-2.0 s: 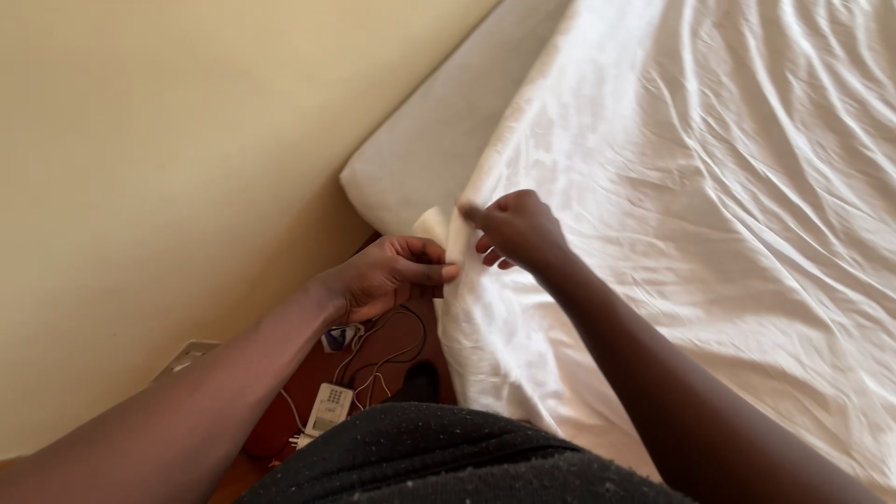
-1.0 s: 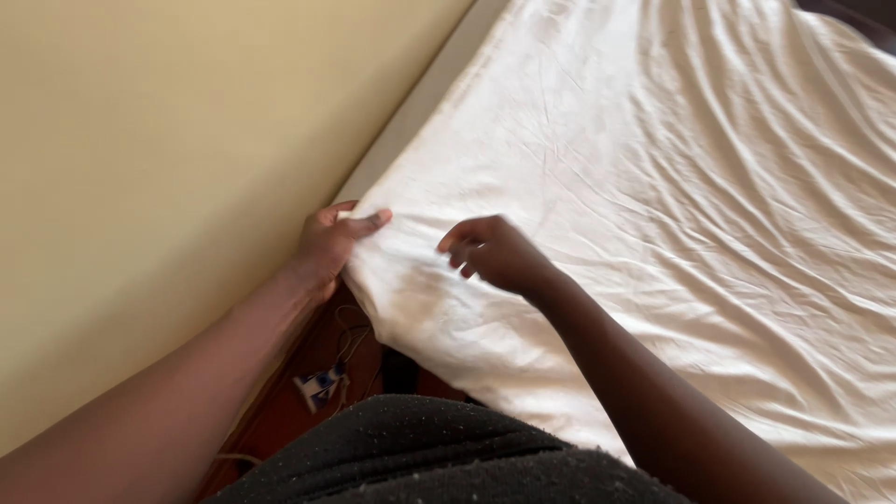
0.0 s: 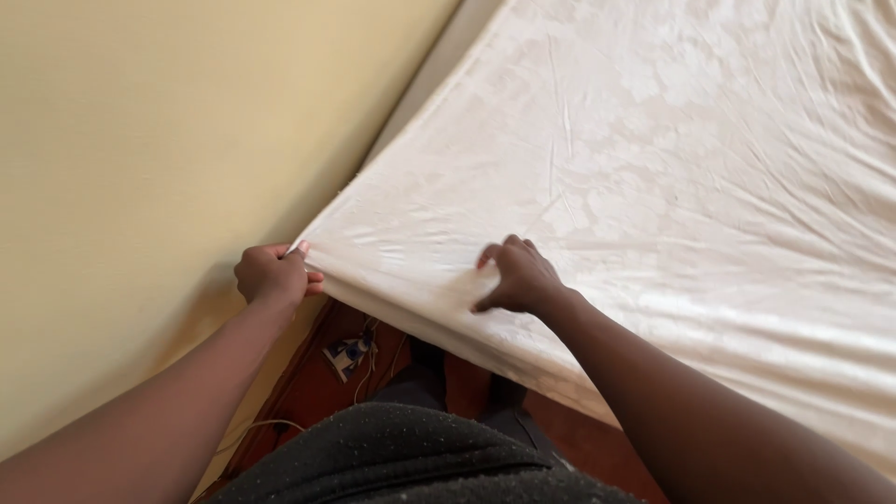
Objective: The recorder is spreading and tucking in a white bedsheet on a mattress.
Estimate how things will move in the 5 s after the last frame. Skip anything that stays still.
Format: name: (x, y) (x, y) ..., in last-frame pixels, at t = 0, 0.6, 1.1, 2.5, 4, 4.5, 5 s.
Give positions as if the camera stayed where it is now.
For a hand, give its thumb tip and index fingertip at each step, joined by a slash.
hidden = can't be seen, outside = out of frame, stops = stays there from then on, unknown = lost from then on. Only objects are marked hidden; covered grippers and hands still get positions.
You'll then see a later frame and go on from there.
white bedsheet: (644, 182) (645, 181) (731, 145) (731, 145) (731, 145) outside outside
left hand: (306, 244)/(305, 251) (323, 204)/(325, 202) (407, 226)/(400, 221) outside outside outside outside
right hand: (472, 306)/(480, 267) (509, 257)/(509, 255) (564, 287)/(560, 287) outside outside outside outside

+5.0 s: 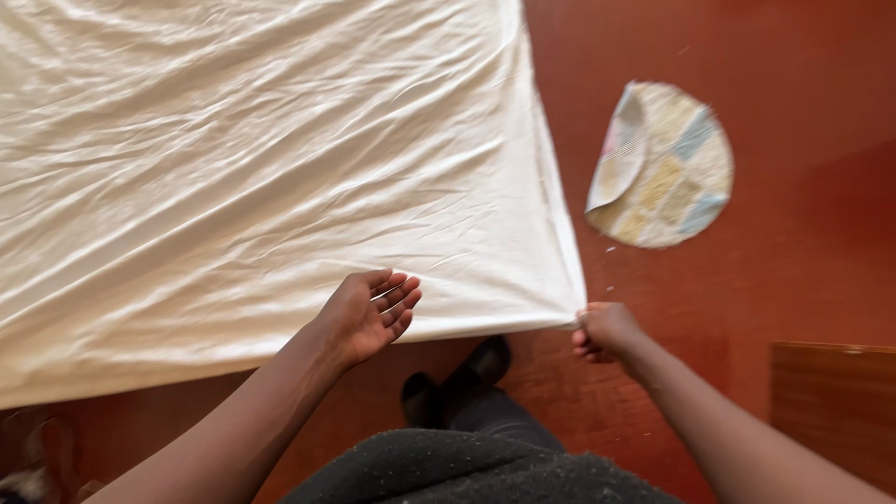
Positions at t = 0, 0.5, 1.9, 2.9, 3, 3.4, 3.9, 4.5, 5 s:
white bedsheet: (280, 168) (253, 213) (326, 301) (305, 54) stops
left hand: (388, 272)/(403, 278) (395, 345)/(410, 343) (451, 381)/(458, 387) (709, 164)/(731, 205) (749, 143)/(855, 222) outside/(895, 66) outside outside outside
right hand: (580, 315)/(571, 322) (604, 322)/(593, 339) (642, 361)/(641, 367) (752, 214)/(692, 247) (820, 189)/(769, 254) (854, 32)/(833, 97) outside outside outside

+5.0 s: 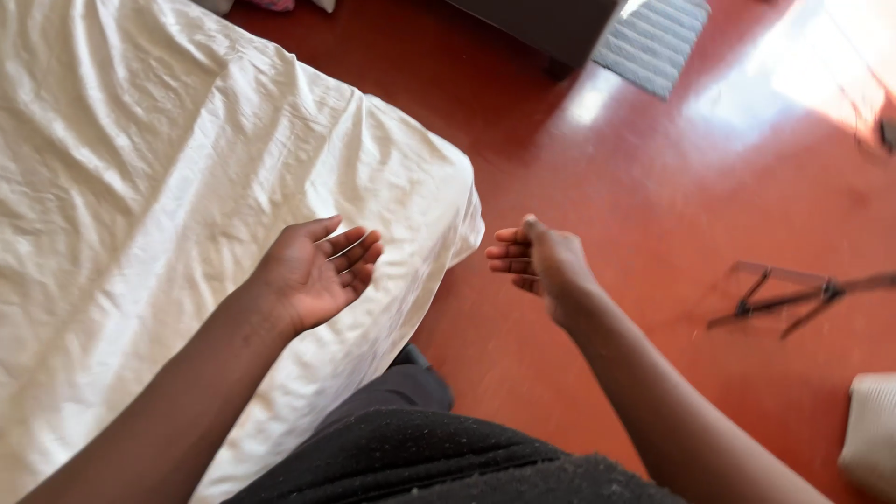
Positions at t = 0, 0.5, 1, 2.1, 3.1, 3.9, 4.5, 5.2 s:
white bedsheet: (182, 210) (182, 210) (182, 210) (313, 233) (298, 220) (126, 226) stops
left hand: (335, 219)/(360, 231) (328, 155)/(342, 157) (422, 196)/(433, 193) (449, 197)/(459, 192) (452, 174)/(462, 173) (415, 11)/(424, 15) outside (244, 64)/(250, 62)
right hand: (529, 223)/(498, 243) (458, 114)/(459, 131) (469, 157)/(454, 152) (470, 156)/(474, 156) (529, 153)/(531, 153) outside/(486, 6) outside outside

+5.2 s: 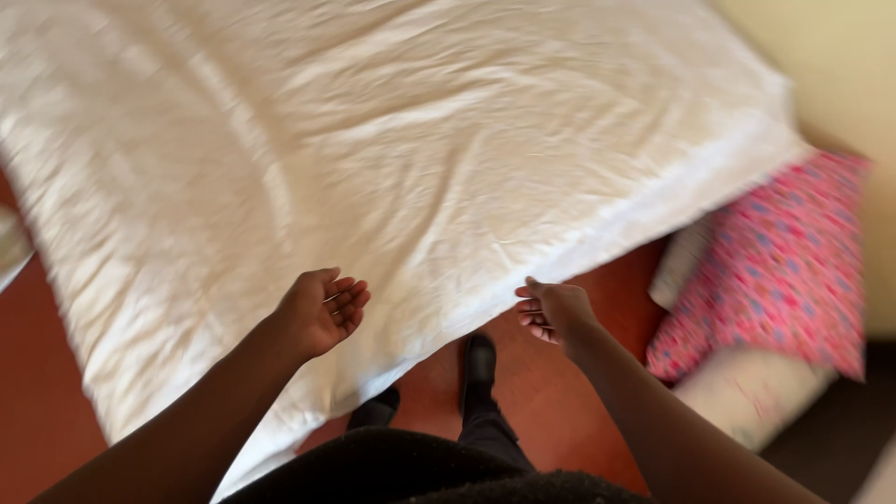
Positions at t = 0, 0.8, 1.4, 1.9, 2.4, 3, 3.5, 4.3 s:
white bedsheet: (364, 161) (394, 215) (393, 206) (521, 61) stops
left hand: (336, 273)/(349, 282) (395, 311)/(406, 317) (400, 292)/(410, 299) (419, 259)/(429, 267) (530, 165)/(537, 178) (765, 107)/(760, 123) (778, 79)/(770, 97) (841, 26)/(837, 41)
right hand: (530, 280)/(519, 297) (517, 266)/(520, 275) (556, 266)/(560, 280) (561, 240)/(558, 253) (700, 227)/(684, 220) outside outside/(894, 166) outside

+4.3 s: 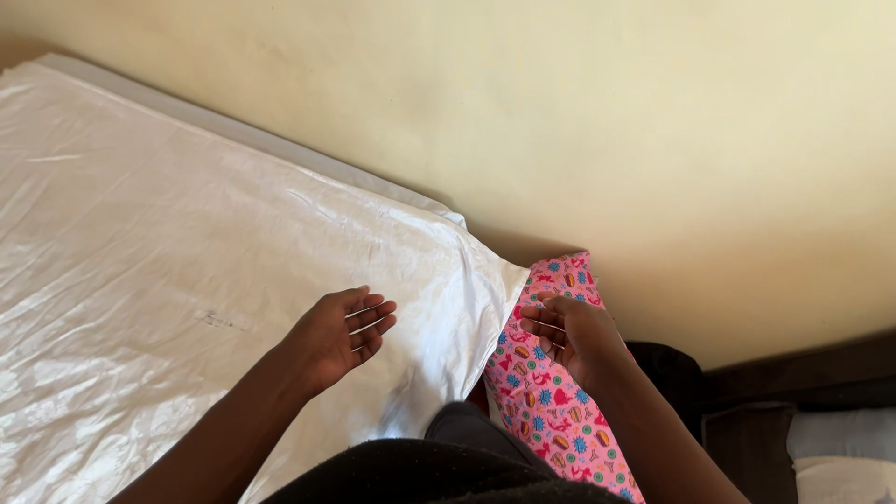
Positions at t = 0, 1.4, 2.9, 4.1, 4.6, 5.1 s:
white bedsheet: (210, 280) (272, 396) (305, 320) (311, 351) (310, 356) outside
left hand: (363, 293)/(378, 303) (417, 333)/(426, 333) (425, 328)/(433, 329) (418, 351)/(424, 361) (413, 344)/(413, 367) (394, 351)/(393, 371)
right hand: (552, 301)/(543, 297) (453, 248)/(455, 255) (474, 206)/(486, 202) (490, 272)/(470, 264) (458, 244)/(457, 250) (439, 240)/(442, 246)

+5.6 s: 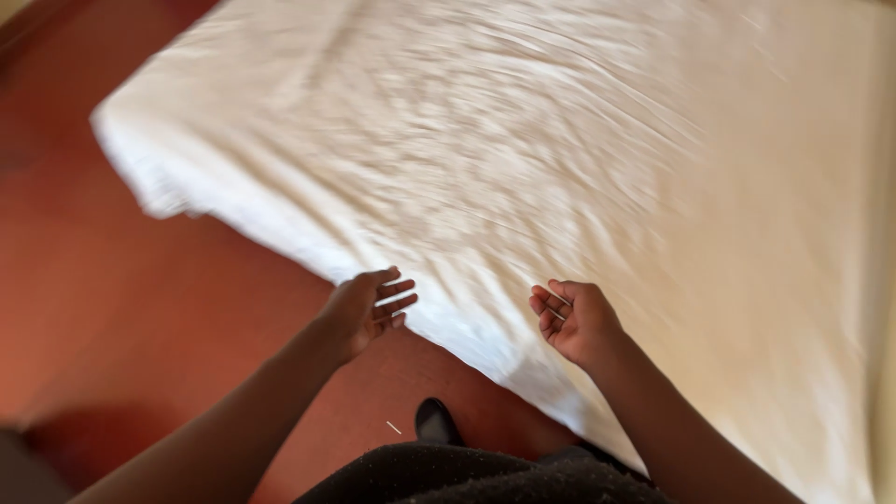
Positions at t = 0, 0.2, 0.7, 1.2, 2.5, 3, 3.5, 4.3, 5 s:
left hand: (394, 272)/(401, 275) (245, 265)/(265, 266) (96, 253)/(116, 253) (115, 93)/(139, 99) outside/(62, 34) outside outside outside outside
right hand: (556, 288)/(551, 286) (436, 239)/(435, 239) (293, 151)/(294, 156) (303, 79)/(307, 86) (217, 33)/(230, 70) outside/(22, 31) outside outside outside

